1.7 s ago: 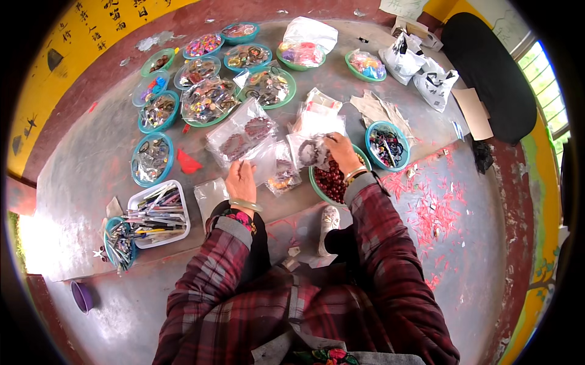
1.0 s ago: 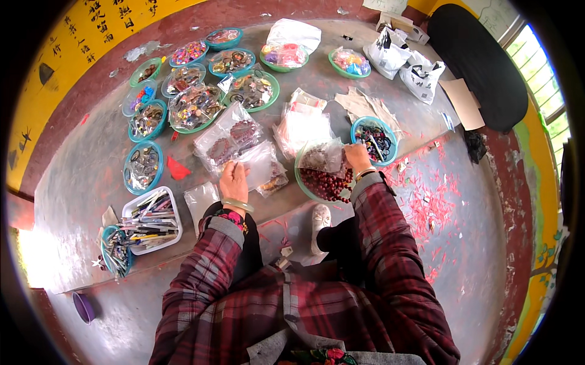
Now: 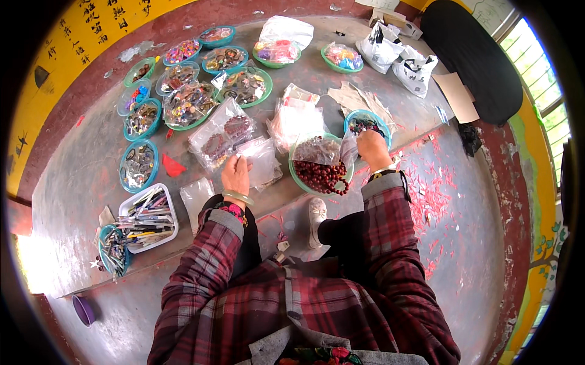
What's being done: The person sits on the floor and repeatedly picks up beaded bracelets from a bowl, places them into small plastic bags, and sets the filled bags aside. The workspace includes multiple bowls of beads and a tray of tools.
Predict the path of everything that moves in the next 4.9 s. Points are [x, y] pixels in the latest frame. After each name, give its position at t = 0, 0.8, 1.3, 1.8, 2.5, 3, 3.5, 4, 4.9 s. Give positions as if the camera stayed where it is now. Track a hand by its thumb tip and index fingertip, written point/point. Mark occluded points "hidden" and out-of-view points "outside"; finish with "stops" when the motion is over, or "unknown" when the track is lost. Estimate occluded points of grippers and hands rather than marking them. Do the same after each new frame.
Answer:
clear plastic bag: [348, 149] [318, 166] [283, 189] [280, 167] [273, 169] [265, 162] [265, 162] [265, 165] [276, 172]
clear plastic bag: [316, 151] [316, 151] [316, 151] [316, 151] [316, 151] [316, 151] [318, 150] [319, 141] [291, 193]
dark red bead bracelet: [347, 146] [332, 127] stops
left hand: [241, 156]/[246, 160] [244, 157]/[248, 162] [271, 163]/[278, 164] [271, 167]/[274, 163] [258, 161]/[261, 162] [247, 157]/[250, 156] [249, 158]/[251, 159] [249, 159]/[252, 159] [261, 159]/[267, 161]
right hand: [360, 142]/[362, 144] [333, 161]/[333, 159] [290, 173]/[282, 167] [291, 167]/[284, 151] [334, 140]/[332, 138] [340, 140]/[342, 140] [336, 154]/[342, 156] [335, 133]/[336, 134] [291, 177]/[293, 175]

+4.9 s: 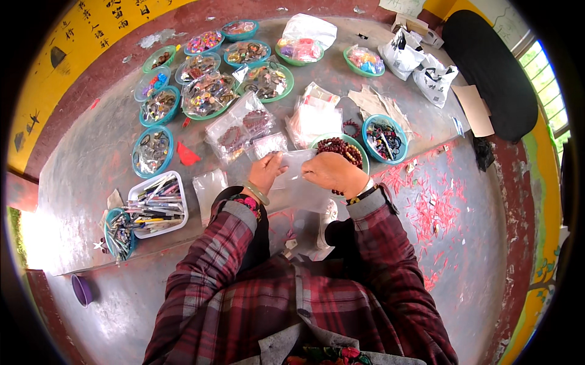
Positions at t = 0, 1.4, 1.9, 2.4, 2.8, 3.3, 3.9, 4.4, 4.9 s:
clear plastic bag: [292, 169] [297, 174] [299, 176] [290, 165] [190, 180] [211, 185] stops
clear plastic bag: [311, 192] [298, 175] [297, 178] [290, 167] [194, 180] [214, 186] [213, 191] stops
left hand: [279, 155]/[285, 158] [289, 164]/[292, 165] [290, 162]/[294, 162] [263, 158]/[267, 156] [182, 185]/[184, 182] [205, 192]/[205, 192] [210, 202]/[199, 193] [232, 208]/[220, 194] [227, 205]/[216, 192]
right hand: [308, 175]/[311, 173] [315, 165]/[309, 147] [316, 158]/[316, 156] [334, 145]/[333, 139] [331, 155]/[331, 152] [319, 166]/[321, 165] [314, 176]/[316, 175] [316, 181]/[319, 181] [313, 185]/[318, 184]

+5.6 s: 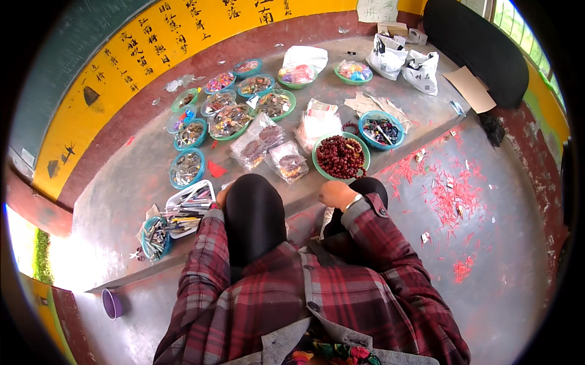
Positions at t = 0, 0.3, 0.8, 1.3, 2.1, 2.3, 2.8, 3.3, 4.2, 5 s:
clear plastic bag: [288, 160] [288, 160] [288, 160] [288, 160] [288, 160] [288, 160] [288, 160] [303, 137] [349, 159] [350, 144]
dark red bead bracelet: [290, 163] [290, 163] [290, 163] [290, 163] hidden hidden hidden [296, 140] [346, 160] hidden
left hand: [233, 190]/[235, 182] [199, 198]/[199, 189] [179, 215]/[177, 204] [198, 181]/[208, 185] [299, 143]/[298, 140] [298, 175]/[293, 167] [295, 169]/[290, 165] [293, 131]/[294, 130] [339, 149]/[335, 154] [346, 134]/[345, 132]
right hand: [316, 195]/[319, 195] [309, 186]/[312, 185] [309, 184]/[312, 185] [324, 192]/[325, 192] [312, 210]/[313, 209] [317, 223]/[317, 220] [314, 210]/[315, 210] [312, 206]/[313, 208] [313, 207]/[312, 208] [319, 199]/[319, 201]

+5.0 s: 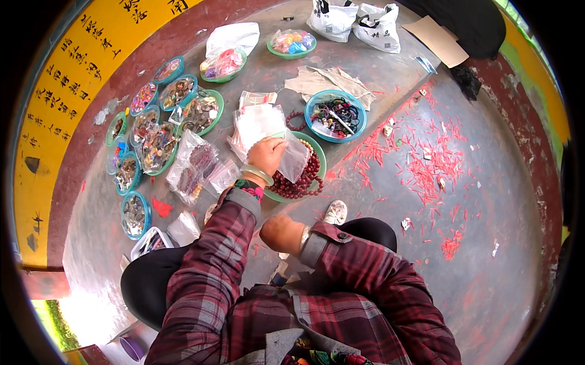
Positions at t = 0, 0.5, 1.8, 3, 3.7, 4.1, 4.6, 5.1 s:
clear plastic bag: [292, 158] [288, 168] [310, 135] [314, 148] [310, 173] [313, 185] [317, 169] [305, 168]
clear plastic bag: hidden hidden [246, 152] [244, 140] [286, 136] [282, 162] [271, 133] [277, 134]
dark red bead bracelet: hidden hidden hidden [256, 141] [285, 147] [289, 164] [264, 138] [265, 139]
left hand: [285, 145]/[283, 141] [278, 154]/[282, 150] [235, 141]/[236, 138] [224, 140]/[235, 136] [259, 143]/[268, 133] [277, 151]/[284, 142] [261, 125]/[268, 125] [261, 130]/[270, 128]
right hand: [268, 237]/[270, 237] [308, 146]/[309, 127] [346, 121]/[338, 123] [355, 116]/[343, 124] [305, 139]/[305, 140] [297, 155]/[298, 148] [318, 130]/[318, 126] [310, 140]/[308, 137]

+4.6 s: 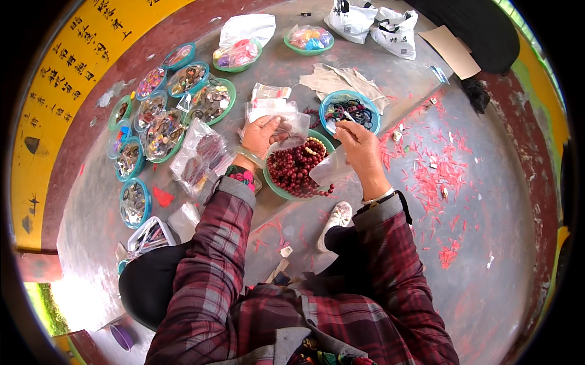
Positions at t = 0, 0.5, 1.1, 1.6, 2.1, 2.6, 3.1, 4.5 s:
clear plastic bag: [331, 170] [320, 168] [325, 174] [320, 161] [328, 171] [326, 174] [303, 191] [306, 197]
clear plastic bag: [288, 129] [295, 131] [314, 146] [318, 160] [327, 170] [326, 173] [303, 190] [306, 197]
dark red bead bracelet: [280, 133] [281, 135] [274, 145] [271, 146] [271, 146] [271, 144] [276, 138] hidden
left hand: [279, 120]/[286, 120] [278, 125]/[287, 124] [295, 132]/[320, 133] [314, 160]/[323, 152] [321, 173]/[322, 167] [271, 158]/[273, 148] [269, 143]/[270, 139] [228, 188]/[226, 191]
right hand: [340, 131]/[338, 127] [331, 141]/[329, 137] [337, 137]/[335, 138] [328, 151]/[326, 129] [343, 145]/[338, 141] [339, 157]/[337, 155] [311, 184]/[312, 186] [311, 189]/[315, 190]

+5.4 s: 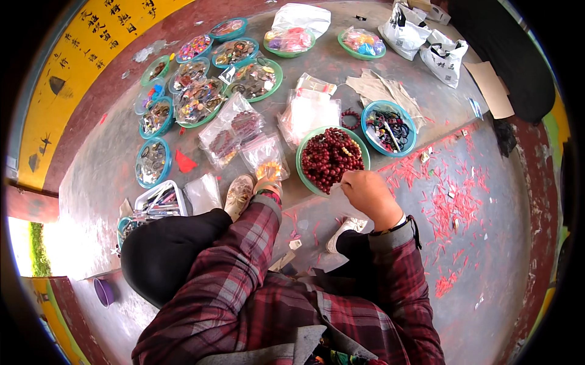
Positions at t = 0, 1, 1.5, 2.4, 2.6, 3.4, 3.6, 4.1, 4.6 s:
clear plastic bag: [339, 192] [367, 187] [363, 188] [365, 190] [365, 191] [353, 191] [359, 183] [360, 185] [343, 195]
clear plastic bag: [339, 192] [367, 186] [363, 187] [365, 189] [365, 190] [353, 190] [359, 182] [360, 184] [343, 194]
clear plastic bag: [265, 159] [335, 174] [331, 165] [345, 171] [348, 165] [364, 179] [370, 174] [367, 161] [376, 160]
yellow bead bracelet: [269, 171] [324, 172] [321, 161] [331, 177] stops
left hand: [262, 173]/[270, 175] [321, 164]/[326, 157] [314, 150]/[315, 147] [330, 145]/[334, 144] [331, 139]/[337, 136] [346, 159]/[358, 140] [335, 151]/[340, 146] [331, 137]/[337, 141] [338, 140]/[342, 143]
right hand: [347, 182]/[349, 185] [375, 166]/[376, 167] [369, 167]/[370, 169] [368, 167]/[370, 169] [367, 170]/[368, 172] [363, 171]/[363, 168] [370, 164]/[369, 163] [374, 165]/[371, 164] [361, 174]/[359, 171]

